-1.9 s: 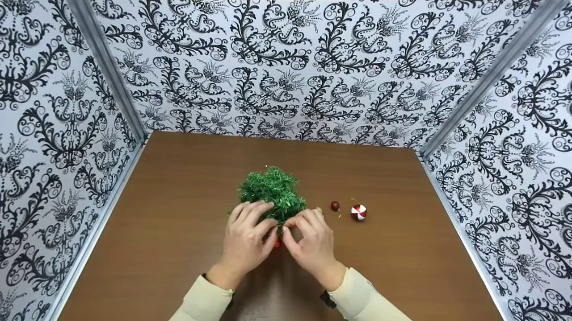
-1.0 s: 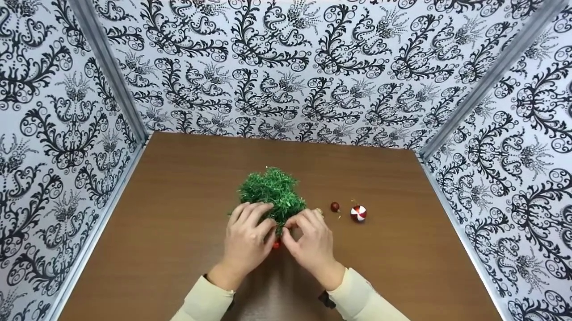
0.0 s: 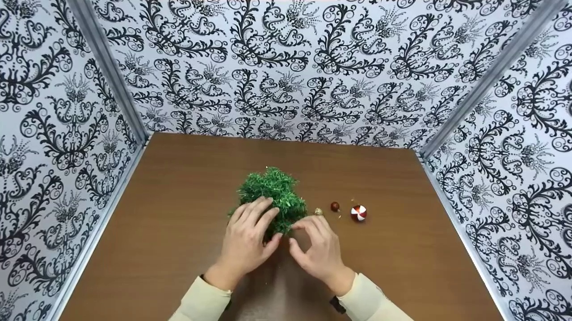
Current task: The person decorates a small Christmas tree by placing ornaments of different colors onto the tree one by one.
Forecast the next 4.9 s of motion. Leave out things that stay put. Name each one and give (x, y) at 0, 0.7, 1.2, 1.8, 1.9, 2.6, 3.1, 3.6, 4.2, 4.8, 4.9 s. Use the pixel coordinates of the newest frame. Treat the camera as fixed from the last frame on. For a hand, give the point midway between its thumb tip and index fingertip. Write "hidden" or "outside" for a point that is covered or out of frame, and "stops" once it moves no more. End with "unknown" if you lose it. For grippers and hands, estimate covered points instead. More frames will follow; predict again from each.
right hand: (295, 236) (326, 235) (328, 217) (322, 213) stops

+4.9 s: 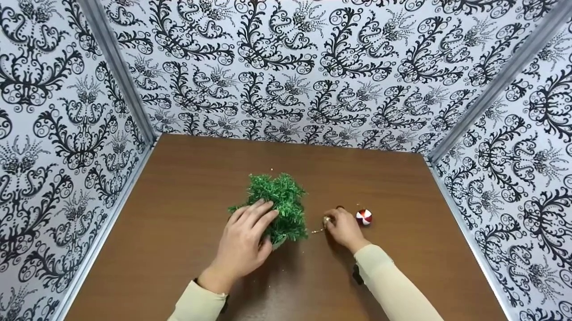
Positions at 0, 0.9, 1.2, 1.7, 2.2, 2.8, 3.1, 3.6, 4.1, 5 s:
small glittery gold ornament: (327, 220) (328, 224) (324, 228) (311, 234) (300, 236) (294, 238) (294, 239) (286, 248) (288, 247) (281, 243)
left hand: (274, 225) (274, 224) (273, 225) (274, 224) (275, 231) (283, 243) (283, 243) (283, 243) (283, 242) (274, 241)
right hand: (327, 220) (329, 227) (326, 231) (312, 236) (302, 240) (297, 242) (297, 243) (293, 247) (288, 247) (289, 240)

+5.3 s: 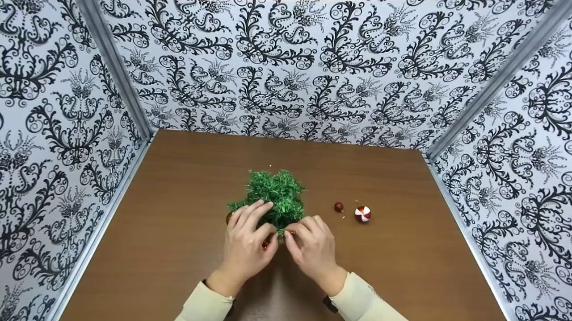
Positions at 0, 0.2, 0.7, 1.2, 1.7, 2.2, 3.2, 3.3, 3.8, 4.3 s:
left hand: (275, 235) (275, 234) (273, 233) (274, 232) (277, 229) (281, 227) stops
right hand: (288, 234) (288, 232) (287, 234) (287, 237) (291, 235) (294, 236) (290, 236) (292, 234) (294, 236) (303, 236)

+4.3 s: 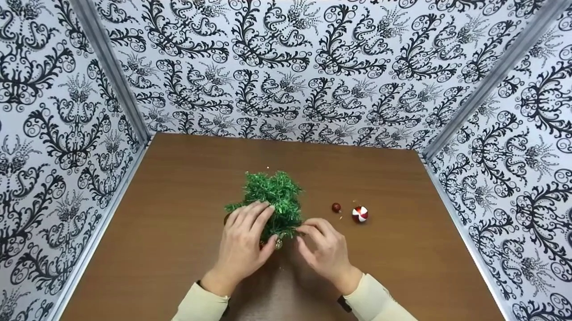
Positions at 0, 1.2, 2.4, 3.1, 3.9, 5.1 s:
left hand: (277, 223) (281, 226) (272, 226) (259, 225) stops
right hand: (300, 236) (360, 215) stops

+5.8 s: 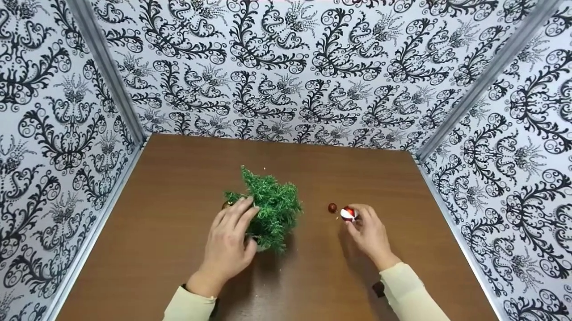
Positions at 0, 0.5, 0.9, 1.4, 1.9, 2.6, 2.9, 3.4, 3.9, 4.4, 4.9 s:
red and white striped ball ornament: (349, 214) (331, 219) (318, 227) (305, 235) (300, 240) (286, 246) (285, 249) (275, 257) (273, 259) (276, 256) (285, 248)
left hand: (254, 223) (254, 222) (255, 223) (256, 223) (259, 223) (274, 239) (267, 238) (268, 237) (270, 237) (269, 238) (270, 232)
right hand: (350, 217) (333, 224) (320, 234) (309, 241) (303, 245) (291, 252) (289, 254) (285, 254) (276, 246) (280, 239) (286, 228)

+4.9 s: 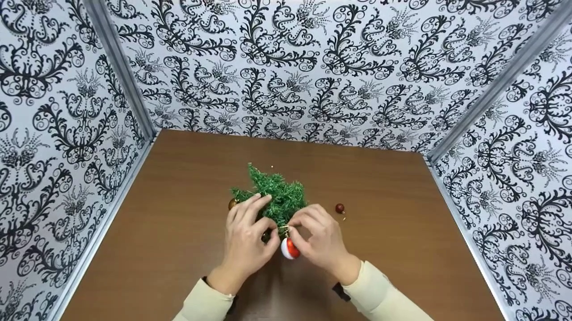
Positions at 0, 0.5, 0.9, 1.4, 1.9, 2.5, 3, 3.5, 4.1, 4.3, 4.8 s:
red and white striped ball ornament: (290, 248) (290, 234) (291, 233) (294, 231) (293, 239) stops
left hand: (276, 231) (273, 227) (273, 225) (274, 227) (274, 227) (279, 221) stops
right hand: (292, 228) (287, 223) (288, 221) (288, 221) (293, 223) (326, 228) (348, 219) (341, 209) stops

